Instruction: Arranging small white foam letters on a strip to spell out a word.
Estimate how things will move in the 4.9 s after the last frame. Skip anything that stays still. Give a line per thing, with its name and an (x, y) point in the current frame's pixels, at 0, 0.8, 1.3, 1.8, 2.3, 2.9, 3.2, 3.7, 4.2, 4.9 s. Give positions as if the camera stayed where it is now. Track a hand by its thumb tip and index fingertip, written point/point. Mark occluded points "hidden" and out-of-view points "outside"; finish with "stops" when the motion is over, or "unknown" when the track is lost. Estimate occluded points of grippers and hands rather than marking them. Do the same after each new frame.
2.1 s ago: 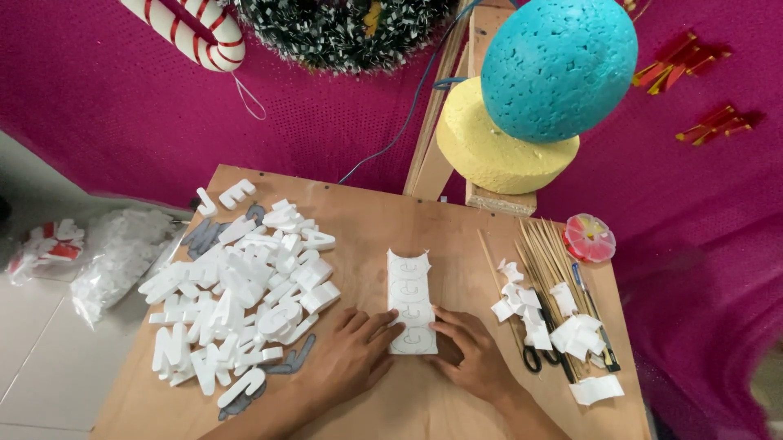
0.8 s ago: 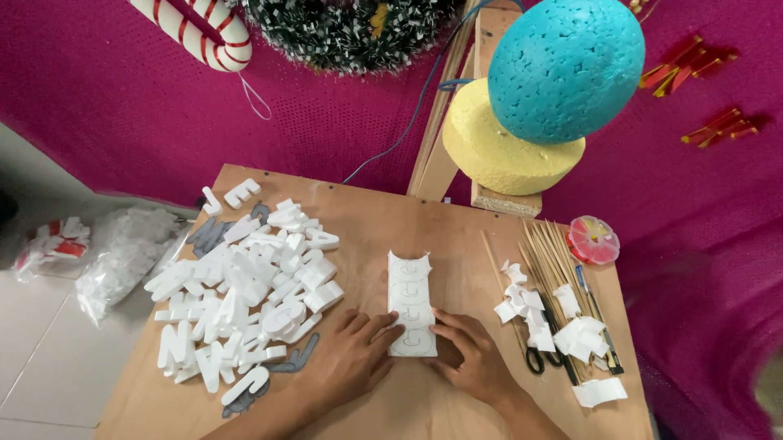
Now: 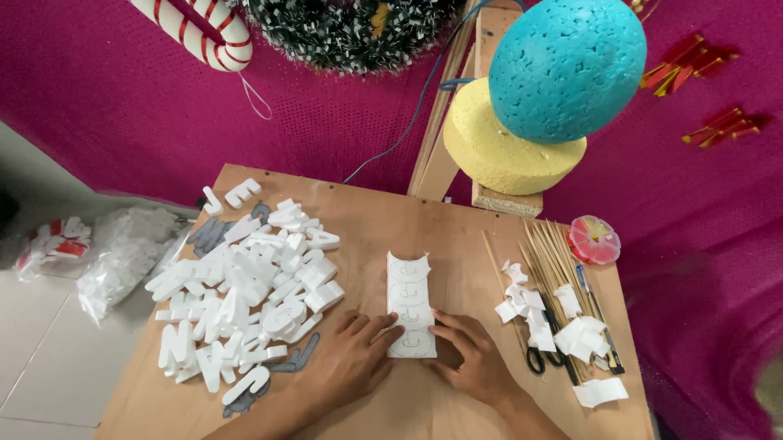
white foam strip with traced letters: (410, 308) (409, 308) (409, 310) (409, 310) (408, 310) (403, 309) (393, 339) (399, 353) stops
left hand: (392, 359)/(400, 330) (391, 360)/(398, 331) (390, 362)/(398, 333) (389, 362)/(397, 332) (389, 363)/(398, 333) (390, 363)/(395, 331) (389, 350)/(379, 321) (385, 333)/(372, 300) (369, 321)/(375, 305) (371, 329)/(374, 305)
right hand: (422, 360)/(429, 328) (422, 361)/(429, 329) (421, 362)/(428, 330) (421, 361)/(427, 329) (421, 361)/(428, 330) (421, 358)/(427, 327) (420, 381)/(416, 352) (393, 417)/(416, 367) (403, 402)/(413, 368) (406, 406)/(414, 379)

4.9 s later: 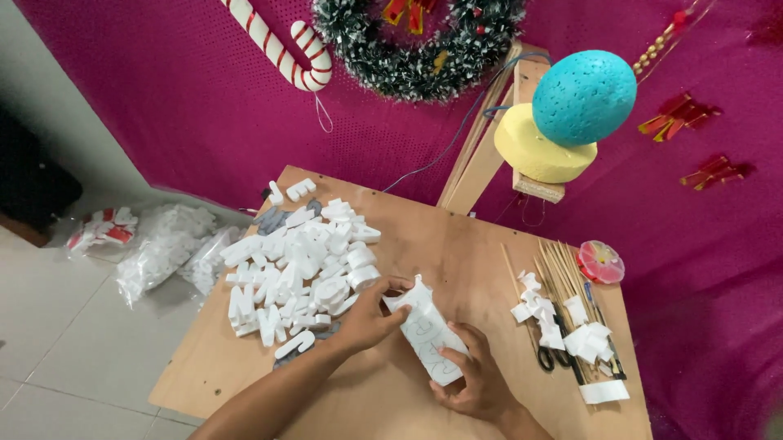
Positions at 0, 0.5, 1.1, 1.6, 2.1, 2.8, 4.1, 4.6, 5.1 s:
white foam strip with traced letters: (431, 332) (433, 328) (433, 363) (428, 362) (431, 360) (427, 359) (424, 360) stops
left hand: (408, 306)/(411, 287) (407, 305)/(411, 280) (426, 326)/(434, 301) (427, 317)/(429, 302) (434, 326)/(436, 304) (424, 310)/(431, 304) (419, 310)/(425, 305) (420, 309)/(427, 306) (429, 331)/(433, 308)
right hand: (432, 380)/(443, 352) (431, 378)/(445, 348) (460, 351)/(463, 315) (454, 328)/(449, 312) (464, 318)/(454, 314) (461, 313)/(461, 323) (459, 314)/(454, 320) (459, 315)/(452, 314) (457, 321)/(452, 314)

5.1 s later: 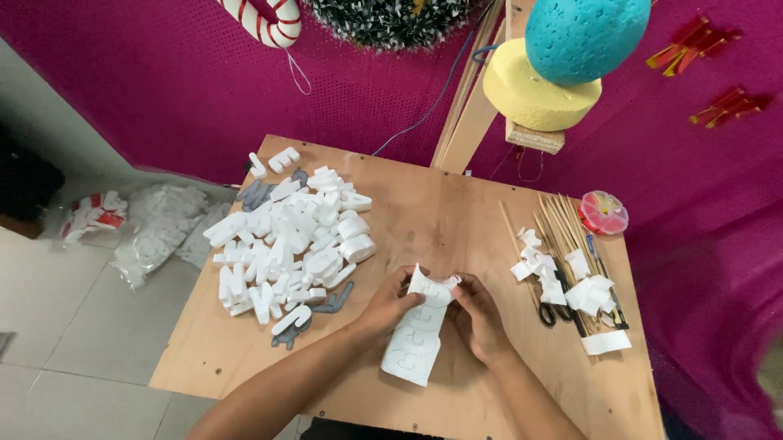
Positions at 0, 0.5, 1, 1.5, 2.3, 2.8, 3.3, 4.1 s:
white foam strip with traced letters: (418, 331) (417, 328) (427, 320) (426, 331) (426, 328) (427, 330) (427, 352) (424, 354)
left hand: (425, 299)/(429, 275) (422, 294)/(426, 271) (423, 303)/(431, 275) (426, 300)/(434, 279) (424, 291)/(430, 274) (426, 292)/(432, 275) (443, 312)/(441, 294) (445, 314)/(443, 297)
right hand: (454, 286)/(449, 280) (453, 294)/(453, 278) (456, 318)/(467, 294) (469, 305)/(465, 288) (464, 292)/(458, 287) (461, 294)/(457, 290) (459, 310)/(452, 291) (457, 319)/(446, 303)

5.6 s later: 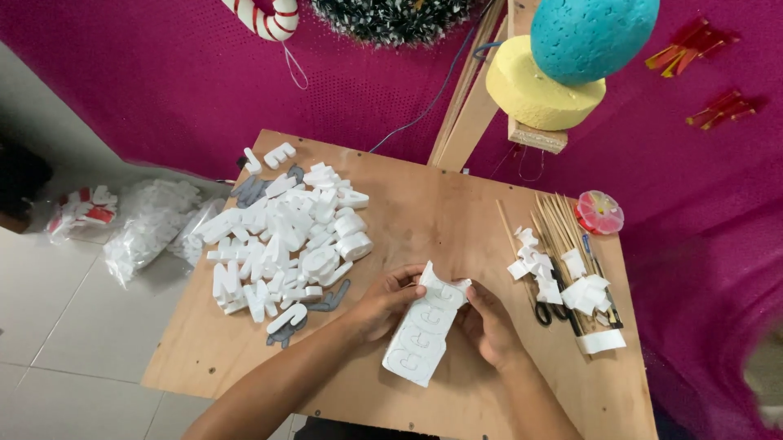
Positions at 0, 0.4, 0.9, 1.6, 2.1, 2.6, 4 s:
white foam strip with traced letters: (425, 330) (422, 331) (424, 333) (443, 341) (449, 351) (442, 345) (400, 340)
left hand: (425, 290)/(433, 270) (423, 288)/(430, 272) (425, 293)/(429, 274) (436, 308)/(435, 285) (442, 317)/(440, 294) (438, 321)/(439, 280) (425, 297)/(427, 276)
right hand: (467, 287)/(450, 286) (468, 286)/(451, 289) (468, 295)/(455, 283) (463, 305)/(463, 282) (465, 312)/(461, 286) (467, 300)/(463, 276) (459, 306)/(459, 291)

